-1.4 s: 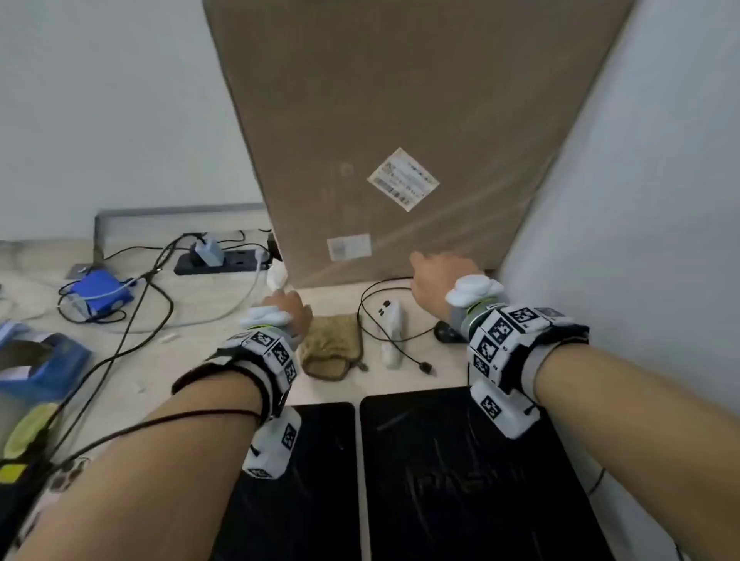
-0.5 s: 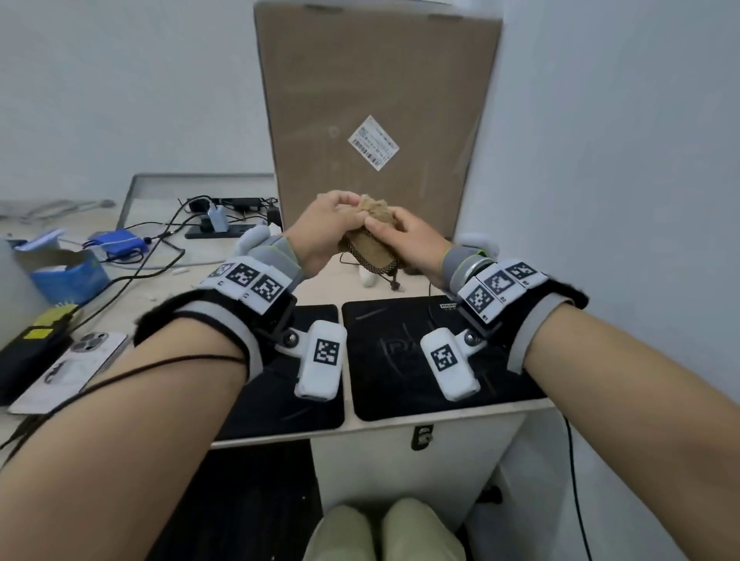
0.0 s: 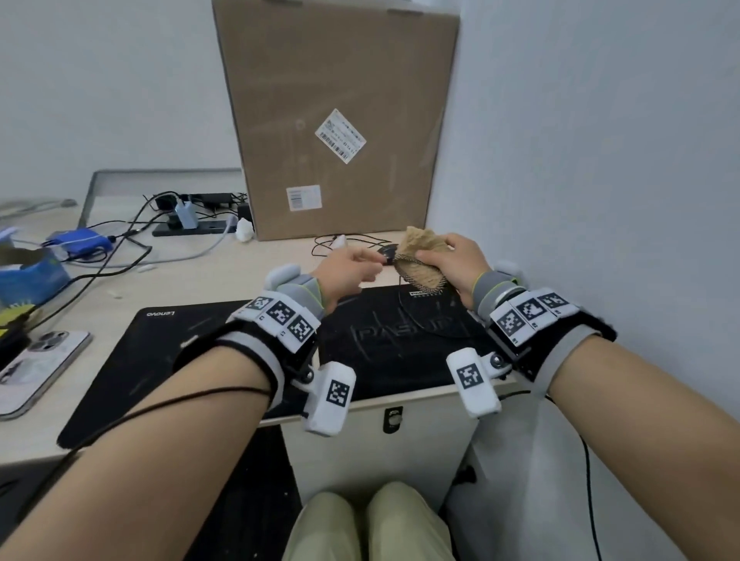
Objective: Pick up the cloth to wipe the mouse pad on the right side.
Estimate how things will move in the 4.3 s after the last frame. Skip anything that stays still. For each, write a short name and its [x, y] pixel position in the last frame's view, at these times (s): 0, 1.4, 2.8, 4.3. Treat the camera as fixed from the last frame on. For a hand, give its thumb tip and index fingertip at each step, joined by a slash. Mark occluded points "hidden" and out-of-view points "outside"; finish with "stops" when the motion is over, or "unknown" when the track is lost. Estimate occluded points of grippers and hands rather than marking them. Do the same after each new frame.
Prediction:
tan woven cloth: [420, 259] [461, 266] [466, 311] [390, 311]
black IPASON mouse pad: [405, 338] [405, 338] [406, 334] [377, 354]
left hand: [380, 266]/[386, 262] [391, 262]/[392, 268] [323, 315]/[325, 319] [369, 344]/[382, 305]
right hand: [412, 254]/[420, 245] [455, 261]/[463, 257] [464, 305]/[470, 303] [408, 311]/[411, 312]

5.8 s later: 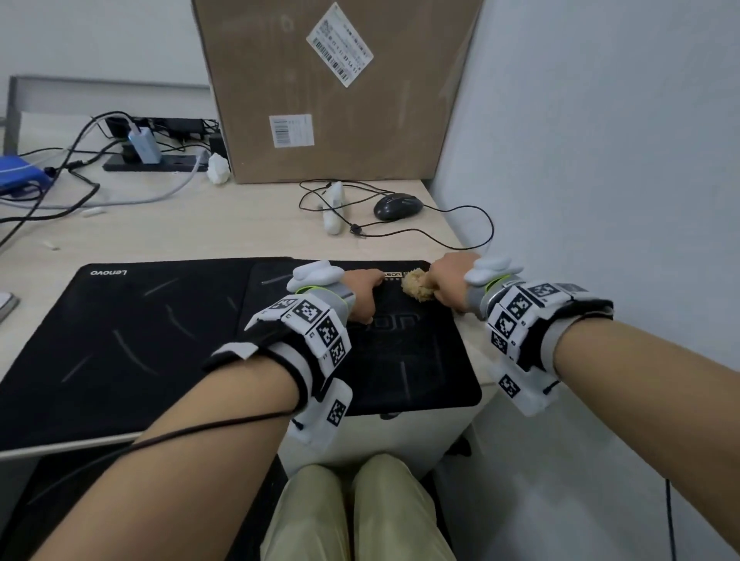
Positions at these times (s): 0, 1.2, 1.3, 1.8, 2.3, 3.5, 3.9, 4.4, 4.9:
tan woven cloth: [417, 285] [447, 360] [443, 355] [455, 293] [430, 321] [420, 307] [409, 356] [432, 310] [443, 318]
black IPASON mouse pad: [370, 329] [356, 331] [358, 330] [352, 307] [348, 308] [347, 311] [353, 309] [356, 309] [365, 313]
left hand: [370, 318]/[381, 278] [390, 420]/[402, 323] [391, 410]/[402, 321] [412, 357]/[395, 304] [386, 352]/[385, 303] [370, 354]/[378, 285] [369, 353]/[377, 286] [371, 349]/[374, 286] [373, 357]/[356, 292]
right hand: [442, 286]/[445, 296] [438, 353]/[450, 356] [435, 349]/[443, 352] [461, 283]/[463, 284] [460, 335]/[458, 333] [436, 317]/[410, 281] [435, 373]/[390, 341] [445, 311]/[446, 295] [455, 316]/[469, 317]

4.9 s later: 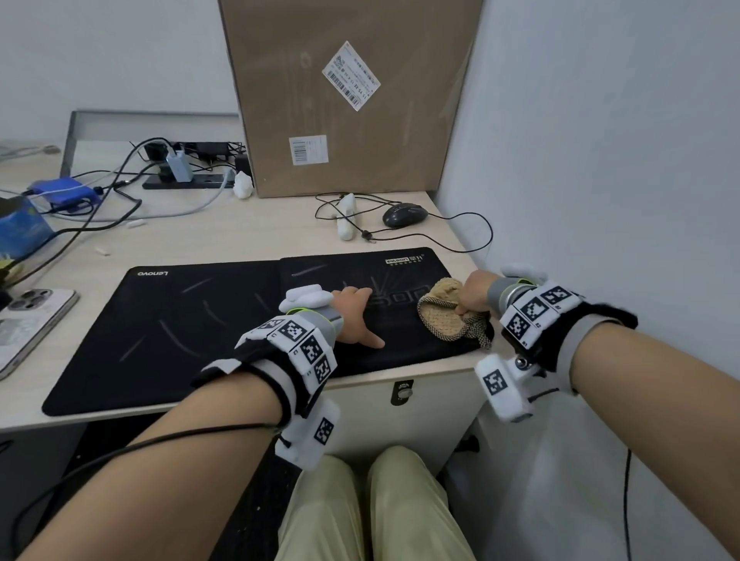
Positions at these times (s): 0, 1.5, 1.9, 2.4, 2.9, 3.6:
tan woven cloth: [446, 310] [382, 258] [387, 297] [383, 287] [387, 289] [450, 348]
left hand: [384, 344]/[368, 288] [338, 320]/[353, 277] [337, 322]/[351, 278] [338, 321]/[352, 279] [336, 322]/[349, 282] [324, 313]/[321, 281]
right hand: [457, 308]/[470, 309] [400, 257]/[389, 252] [414, 299]/[377, 290] [398, 283]/[378, 261] [406, 299]/[375, 265] [466, 349]/[442, 330]

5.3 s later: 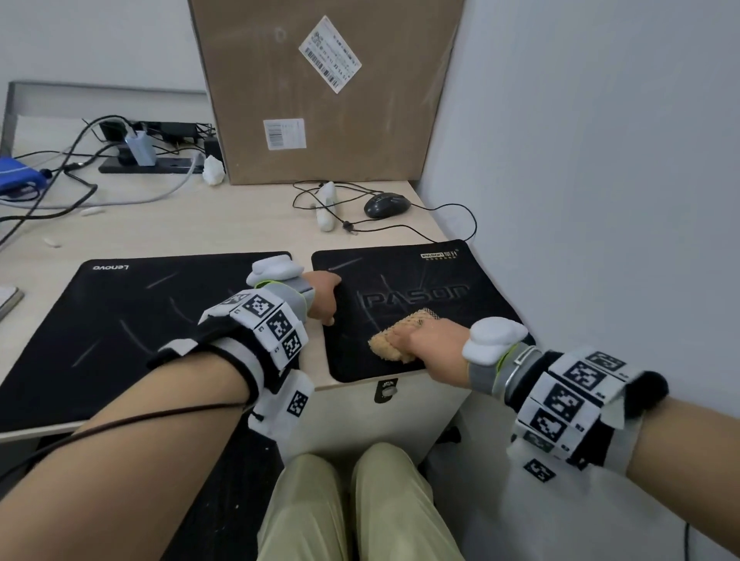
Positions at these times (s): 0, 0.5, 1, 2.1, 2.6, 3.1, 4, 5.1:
tan woven cloth: [397, 338] [378, 275] [378, 278] [457, 313] [380, 279] [351, 260] [341, 251] [327, 289]
left hand: [334, 318]/[336, 279] [336, 320]/[336, 280] [334, 319]/[336, 275] [322, 304]/[315, 256] [327, 307]/[314, 264] [326, 307]/[310, 273] [326, 311]/[310, 280] [303, 290]/[317, 272]
right hand: [421, 350]/[393, 343] [400, 276]/[392, 278] [400, 277]/[394, 281] [471, 326]/[453, 305] [397, 286]/[381, 264] [374, 268]/[348, 245] [359, 262]/[351, 250] [341, 295]/[330, 282]

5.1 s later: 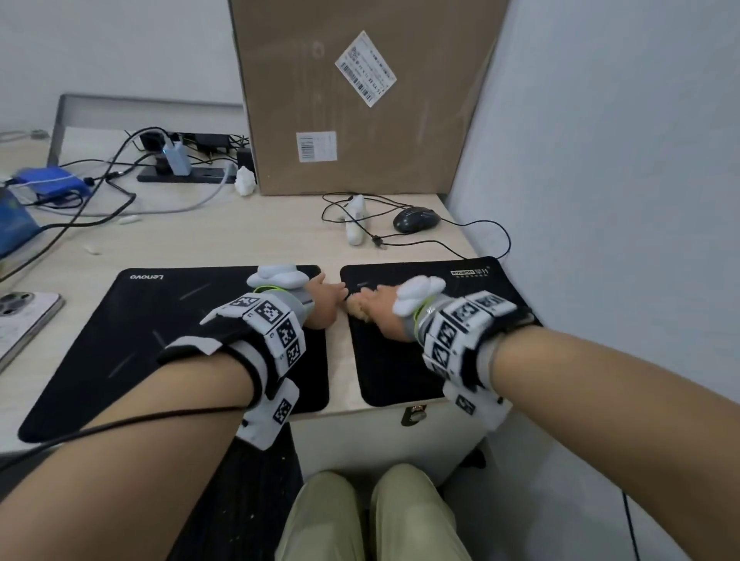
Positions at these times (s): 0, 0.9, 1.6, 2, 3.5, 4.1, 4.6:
tan woven cloth: [355, 305] [346, 361] [494, 334] [403, 341] [353, 266] [379, 304] [490, 304]
left hand: [332, 307]/[345, 288] [325, 307]/[339, 287] [327, 309]/[345, 287] [360, 339]/[342, 292] [355, 342]/[333, 285] stops
right hand: [370, 313]/[358, 298] [381, 378]/[340, 342] [517, 363]/[502, 319] [441, 383]/[427, 365] [373, 274]/[359, 262] [389, 317]/[362, 297] [506, 325]/[483, 296]

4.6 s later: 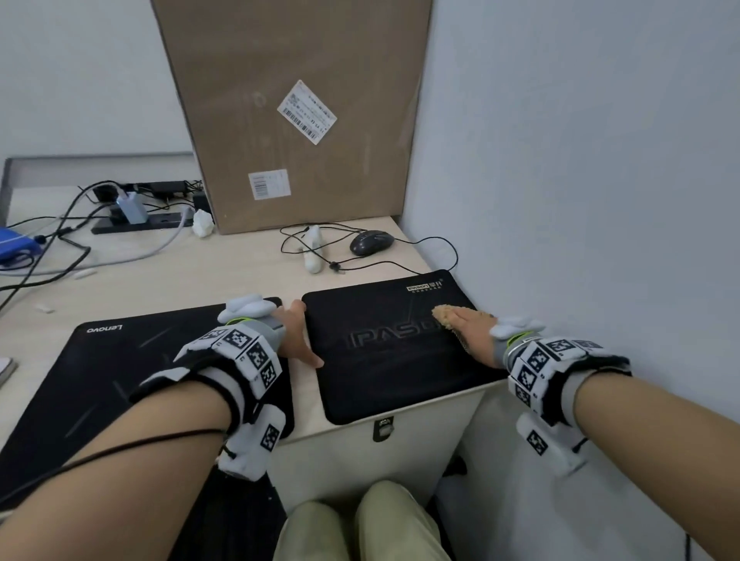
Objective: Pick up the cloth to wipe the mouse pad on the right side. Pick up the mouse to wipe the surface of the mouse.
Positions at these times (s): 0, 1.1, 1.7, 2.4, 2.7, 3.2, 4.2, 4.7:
tan woven cloth: [446, 315] [461, 319] [463, 324] [459, 307] [422, 263] [386, 217] [421, 187] [441, 159]
black wired mouse: [371, 243] [371, 243] [371, 243] [371, 243] [371, 243] [371, 243] [382, 199] [407, 181]
left hand: [324, 365]/[295, 310] [313, 346]/[316, 348] [302, 352]/[300, 352] [294, 344]/[287, 345] [315, 292]/[316, 292] [334, 253]/[339, 240] [392, 196]/[365, 207] [416, 161]/[420, 180]
right hand: [463, 332]/[440, 308] [466, 337]/[474, 319] [471, 333]/[481, 318] [465, 316]/[476, 308] [422, 253]/[421, 256] [379, 208]/[379, 213] [422, 178]/[417, 180] [435, 144]/[433, 141]

